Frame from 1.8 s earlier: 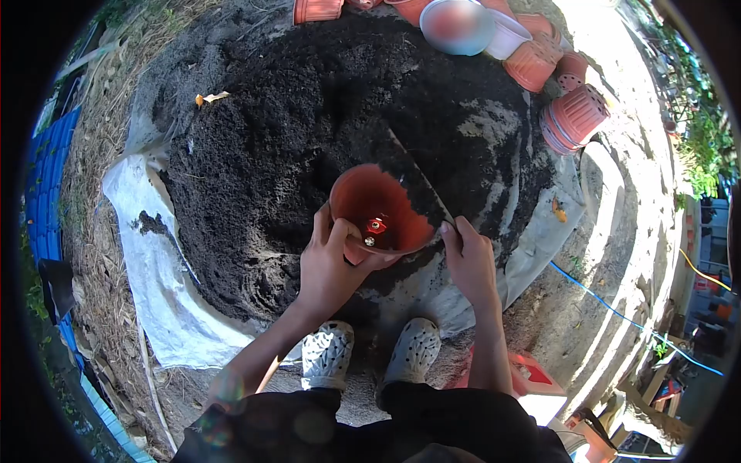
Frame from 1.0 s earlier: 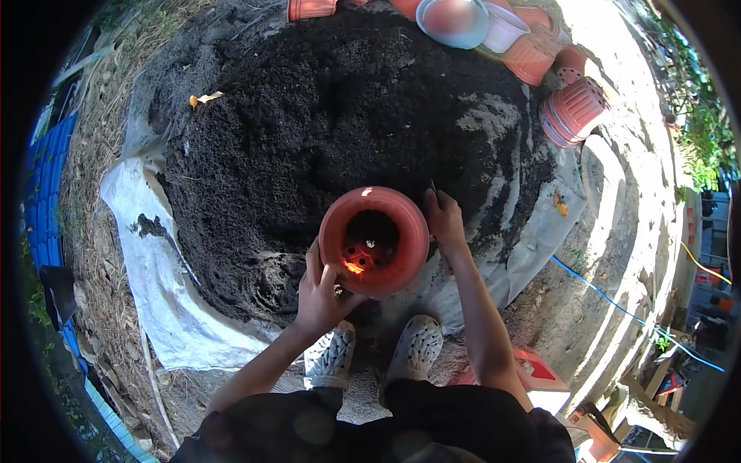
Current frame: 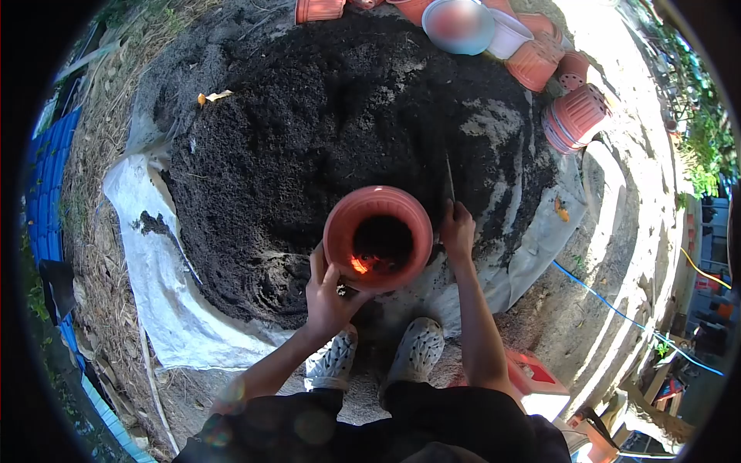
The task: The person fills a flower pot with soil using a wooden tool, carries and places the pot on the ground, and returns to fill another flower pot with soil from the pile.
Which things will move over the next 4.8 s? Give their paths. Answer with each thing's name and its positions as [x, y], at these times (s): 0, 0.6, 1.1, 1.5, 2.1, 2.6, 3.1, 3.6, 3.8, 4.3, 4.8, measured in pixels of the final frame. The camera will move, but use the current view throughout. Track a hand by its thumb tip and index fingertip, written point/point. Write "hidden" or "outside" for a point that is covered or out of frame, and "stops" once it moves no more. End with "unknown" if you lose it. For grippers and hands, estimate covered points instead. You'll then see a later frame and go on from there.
terracotta-colored plastic flower pot: [377, 238] [386, 224] [383, 249] [375, 238] [396, 263] [378, 241] [380, 228] [384, 249] [389, 254] [383, 246] [380, 236]
flat wooden stick: [450, 188] [444, 181] [463, 198] [438, 201] [473, 192] [438, 209] [426, 201] [466, 198] [454, 222] [423, 194] [428, 202]
left hand: [375, 292]/[357, 276] [383, 272]/[362, 247] [378, 300]/[361, 293] [373, 286]/[354, 277] [375, 306]/[365, 296] [370, 292]/[354, 275] [374, 272]/[353, 255] [372, 298]/[356, 285] [373, 302]/[359, 290] [371, 294]/[355, 279] [369, 281]/[351, 264]
right hand: [448, 200]/[447, 214] [454, 219]/[452, 234] [467, 210]/[464, 222] [440, 212]/[433, 231] [473, 205]/[467, 219] [438, 212]/[428, 229] [456, 234]/[459, 246] [489, 221]/[483, 241] [475, 236]/[478, 255] [418, 192]/[421, 212] [464, 229]/[468, 241]

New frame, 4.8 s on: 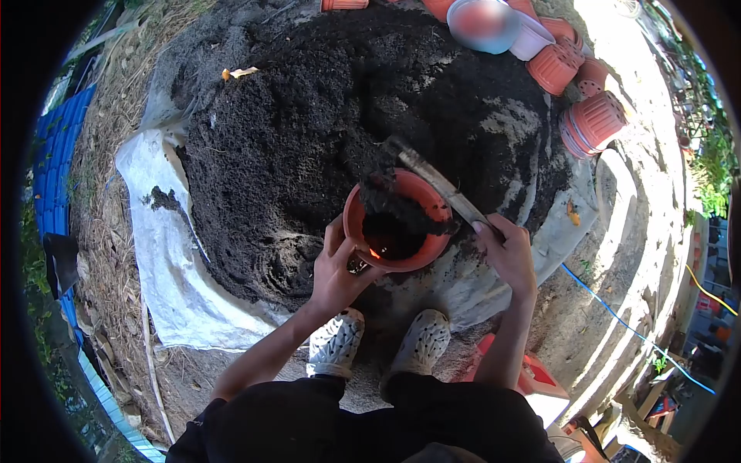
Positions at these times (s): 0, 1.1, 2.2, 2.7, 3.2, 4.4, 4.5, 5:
terracotta-colored plastic flower pot: [397, 221] [397, 225] [413, 242] [413, 241] [413, 242] [412, 241] [412, 241] [415, 249]
flat wooden stick: [447, 191] [453, 184] [428, 152] [428, 158] [452, 167] [471, 196] [471, 198] [462, 209]
left hand: [383, 266]/[366, 247] [384, 271]/[371, 249] [390, 285]/[378, 270] [389, 286]/[377, 271] [390, 286]/[377, 271] [390, 286]/[377, 270] [390, 285]/[378, 270] [400, 285]/[390, 248]
right hand: [481, 220]/[484, 233] [460, 201]/[461, 220] [431, 153]/[437, 174] [434, 162]/[436, 183] [465, 178]/[464, 200] [489, 212]/[486, 234] [488, 215]/[486, 238] [479, 222]/[477, 247]

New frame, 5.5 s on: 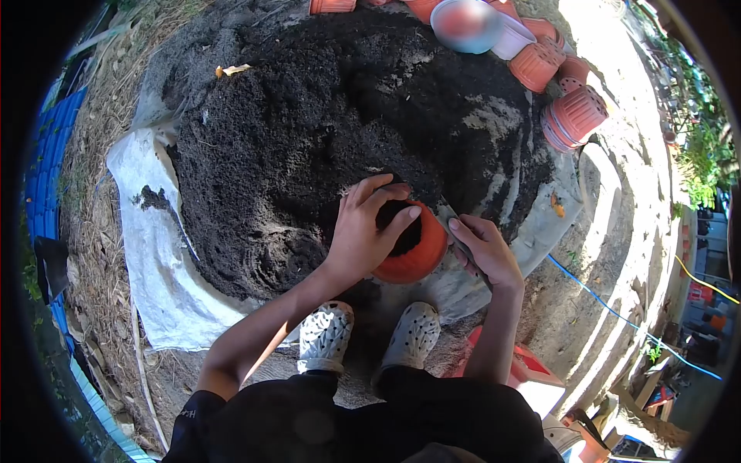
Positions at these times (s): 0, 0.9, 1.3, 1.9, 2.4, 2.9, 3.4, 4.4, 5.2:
flat wooden stick: [441, 211] [456, 219] [456, 222] [450, 229] [455, 213] [459, 206] [475, 198] [446, 210] [420, 174]
left hand: [408, 211]/[399, 195] [356, 233]/[352, 227] [166, 187]/[156, 181] [256, 183]/[256, 177] [282, 187]/[293, 198] [334, 216]/[329, 216] [356, 234]/[347, 227] [354, 243]/[346, 244] [355, 242]/[360, 252]
right hand: [453, 218]/[452, 243] [472, 234]/[473, 255] [476, 248]/[481, 264] [475, 257]/[476, 254] [483, 252]/[482, 244] [484, 244]/[484, 247] [493, 227]/[489, 242] [463, 217]/[470, 238] [440, 180]/[445, 202]

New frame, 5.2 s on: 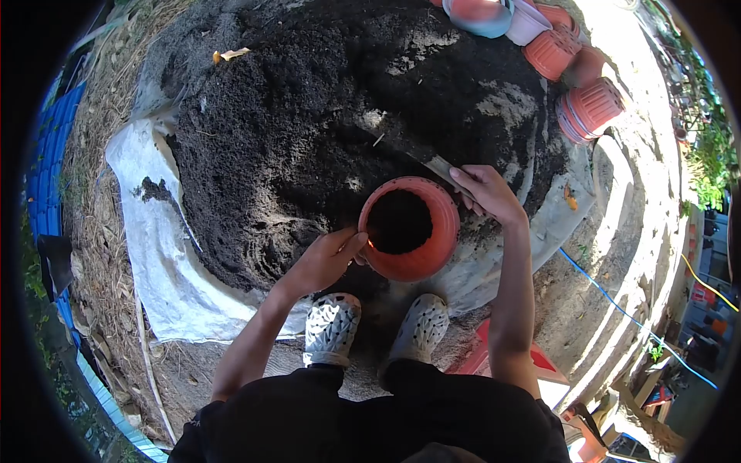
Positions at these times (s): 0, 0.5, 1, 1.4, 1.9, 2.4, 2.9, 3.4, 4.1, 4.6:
flat wooden stick: [433, 163] [481, 205] [479, 234] [471, 245] [467, 244] [467, 231] [484, 195] [426, 149] [466, 182] [494, 181]
small pale twig: [379, 140] [435, 176] [424, 217] [419, 241] hidden hidden hidden hidden hidden hidden
left hand: [364, 235]/[368, 244] [363, 234]/[368, 242] [392, 235]/[381, 218] [410, 251]/[403, 248] [391, 264]/[385, 266] [227, 180]/[232, 168] [366, 233]/[356, 226] [365, 232]/[366, 245] [357, 220]/[361, 235] [357, 217]/[359, 235]
right hand: [454, 170]/[459, 193] [505, 214]/[506, 239] [497, 246]/[503, 268] [494, 261]/[498, 279] [492, 263]/[495, 278] [497, 265]/[506, 257] [510, 229]/[510, 246] [439, 149]/[450, 167] [489, 209]/[493, 229] [507, 211]/[507, 228]

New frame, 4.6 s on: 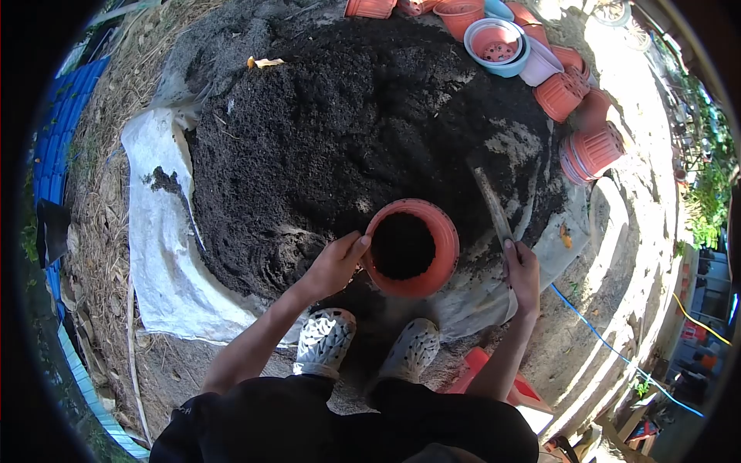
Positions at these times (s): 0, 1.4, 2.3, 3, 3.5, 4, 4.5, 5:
flat wooden stick: [496, 215] [499, 232] [442, 198] [451, 207] [477, 213] [475, 249] [460, 254] [461, 257]
small green sprig: hidden hidden hidden hidden [445, 189] [433, 232] [420, 251] [404, 274]
left hand: [366, 236]/[365, 254] [368, 242]/[364, 258] [366, 243]/[365, 258] [365, 243]/[365, 258] [365, 243]/[365, 258] [367, 242]/[363, 257] [412, 255]/[411, 236] [389, 279]/[387, 273]
right hand: [505, 244]/[504, 260] [516, 250]/[516, 268] [455, 203]/[458, 224] [463, 215]/[464, 237] [494, 229]/[490, 249] [496, 266]/[494, 285] [481, 270]/[485, 289] [484, 278]/[483, 289]

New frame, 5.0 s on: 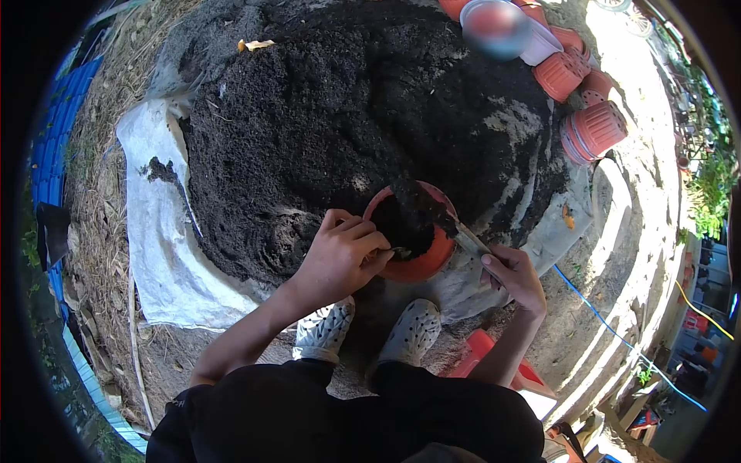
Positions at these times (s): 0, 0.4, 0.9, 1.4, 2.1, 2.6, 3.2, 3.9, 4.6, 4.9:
flat wooden stick: [461, 234] [454, 243] [472, 183] [467, 169] [470, 178] [434, 155] [469, 213] [423, 177] [461, 218] [471, 214]
left hand: [385, 257]/[383, 250] [382, 257]/[376, 251] [210, 141]/[233, 133] [386, 115]/[388, 111] [250, 16]/[221, 23] [370, 213]/[358, 216] [367, 195]/[353, 209] [367, 230]/[356, 234] [362, 208]/[352, 225] [371, 222]/[358, 232]
right hand: [485, 256]/[484, 268] [489, 274]/[491, 255] [491, 231]/[488, 234] [486, 210]/[483, 217] [486, 199]/[485, 208] [443, 163]/[444, 178] [499, 244]/[500, 249] [438, 177]/[449, 193] [492, 237]/[495, 241] [497, 244]/[501, 243]

